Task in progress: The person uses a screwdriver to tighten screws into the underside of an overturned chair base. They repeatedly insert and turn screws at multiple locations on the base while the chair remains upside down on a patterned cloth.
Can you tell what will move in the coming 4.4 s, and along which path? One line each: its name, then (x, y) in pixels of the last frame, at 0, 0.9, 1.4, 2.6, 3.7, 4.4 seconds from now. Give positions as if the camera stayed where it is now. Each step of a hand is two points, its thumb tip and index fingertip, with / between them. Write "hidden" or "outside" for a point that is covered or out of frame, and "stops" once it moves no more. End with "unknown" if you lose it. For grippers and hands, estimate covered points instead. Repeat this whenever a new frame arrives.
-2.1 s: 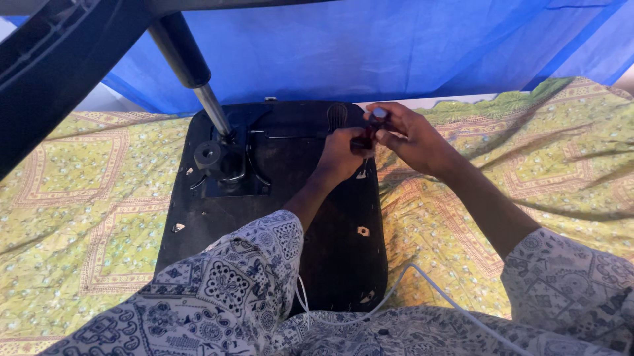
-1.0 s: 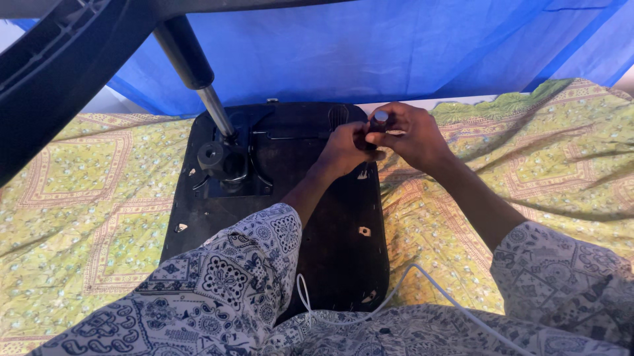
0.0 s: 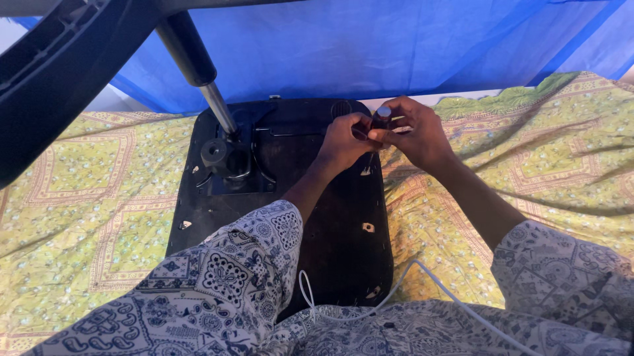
right hand: (372, 136)/(383, 115) (369, 129)/(375, 101) (370, 135)/(379, 108) (374, 138)/(391, 122) (372, 136)/(376, 107) (363, 141)/(380, 113)

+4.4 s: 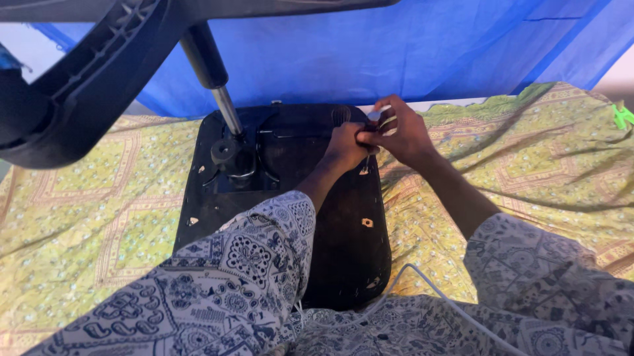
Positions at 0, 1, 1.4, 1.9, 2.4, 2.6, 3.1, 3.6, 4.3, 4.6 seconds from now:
screwdriver with dark red handle: (371, 133) (378, 132) (378, 134) (378, 131) (376, 128) (374, 127) (376, 128) (381, 129) (385, 129) (378, 126)
left hand: (378, 149)/(373, 133) (384, 147)/(376, 136) (380, 144)/(374, 135) (381, 142)/(373, 133) (386, 145)/(373, 134) (382, 141)/(374, 128) (385, 143)/(376, 129) (389, 141)/(379, 120) (391, 143)/(379, 127) (381, 139)/(376, 129)
right hand: (364, 139)/(379, 114) (374, 132)/(382, 116) (377, 135)/(370, 110) (376, 136)/(389, 114) (374, 133)/(380, 107) (373, 130)/(374, 104) (369, 132)/(381, 104) (379, 132)/(381, 111) (378, 131)/(385, 115) (378, 125)/(374, 99)

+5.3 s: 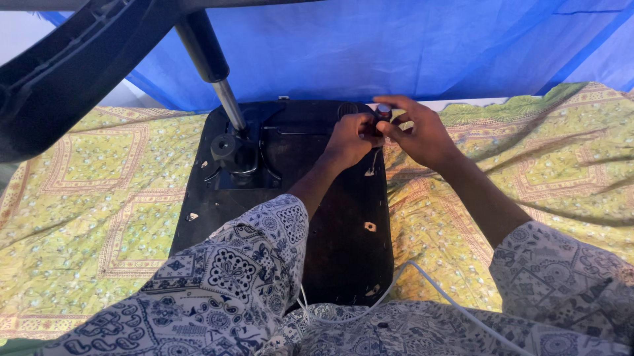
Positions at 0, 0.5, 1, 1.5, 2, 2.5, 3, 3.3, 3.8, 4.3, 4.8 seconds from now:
right hand: (380, 130)/(380, 101) (374, 133)/(390, 107) (375, 133)/(394, 109) (378, 130)/(390, 110) (378, 127)/(380, 94) (375, 132)/(389, 109) (371, 129)/(391, 107) (379, 128)/(378, 103) (376, 131)/(389, 104) (381, 129)/(387, 106) (385, 126)/(378, 104)

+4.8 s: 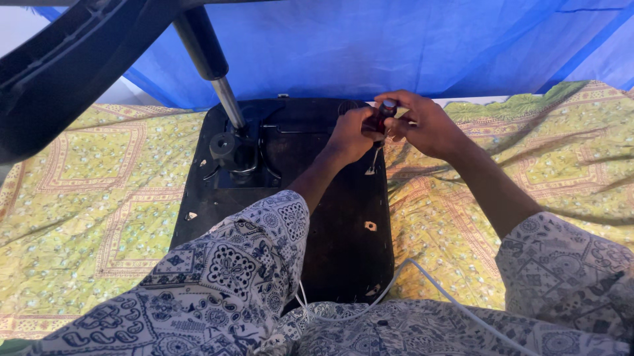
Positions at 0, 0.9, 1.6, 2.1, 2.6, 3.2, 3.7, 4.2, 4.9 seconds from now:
left hand: (381, 135)/(382, 122) (385, 137)/(389, 121) (389, 143)/(390, 124) (382, 143)/(387, 121) (398, 142)/(391, 112) (397, 140)/(386, 109) (389, 138)/(390, 116) (398, 143)/(389, 115) (386, 141)/(392, 122)
right hand: (386, 124)/(380, 102) (388, 124)/(390, 99) (388, 132)/(385, 108) (380, 129)/(380, 106) (381, 130)/(401, 104) (385, 128)/(394, 105) (377, 130)/(385, 97) (380, 126)/(394, 107) (385, 130)/(384, 113)

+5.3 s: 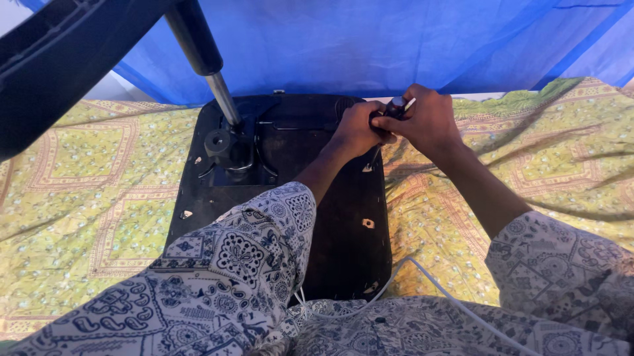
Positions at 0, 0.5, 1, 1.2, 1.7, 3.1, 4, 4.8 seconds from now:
left hand: (394, 140)/(387, 117) (388, 144)/(391, 131) (399, 143)/(394, 124) (400, 140)/(399, 127) (390, 148)/(389, 126) (384, 147)/(386, 135) (382, 148)/(381, 133) (394, 147)/(392, 134)
right hand: (377, 124)/(404, 108) (385, 126)/(392, 107) (385, 116)/(409, 107) (385, 116)/(416, 110) (381, 130)/(397, 110) (375, 132)/(398, 114) (383, 119)/(411, 127) (374, 120)/(412, 126)

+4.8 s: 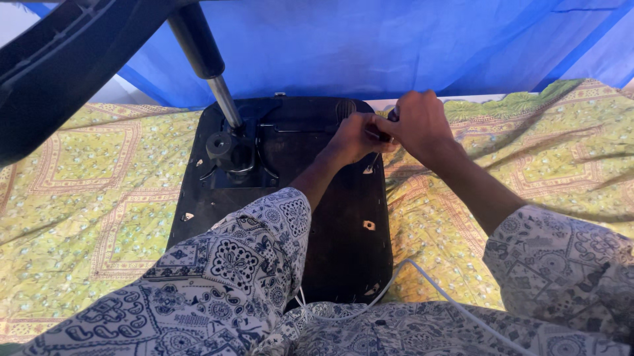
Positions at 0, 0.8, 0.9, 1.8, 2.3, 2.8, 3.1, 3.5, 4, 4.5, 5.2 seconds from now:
screwdriver with dark red handle: (386, 129) (383, 125) (384, 126) (378, 200) (379, 208) (382, 207) (389, 211) (388, 210) (388, 212) (414, 193) (418, 196)
left hand: (391, 147)/(389, 135) (388, 147)/(379, 138) (382, 149)/(379, 137) (247, 233)/(230, 234) (255, 217)/(244, 204) (329, 206)/(321, 198) (366, 213)/(355, 216) (369, 223)/(369, 219) (376, 227)/(377, 217) (374, 230)/(370, 221) (374, 228)/(367, 222)
right hand: (370, 121)/(408, 126) (372, 126)/(395, 112) (374, 125)/(398, 118) (384, 224)/(394, 209) (383, 239)/(394, 228) (392, 232)/(396, 226) (398, 236)/(401, 232) (397, 236)/(399, 231) (393, 240)/(400, 226) (415, 201)/(421, 190) (422, 190)/(431, 184)

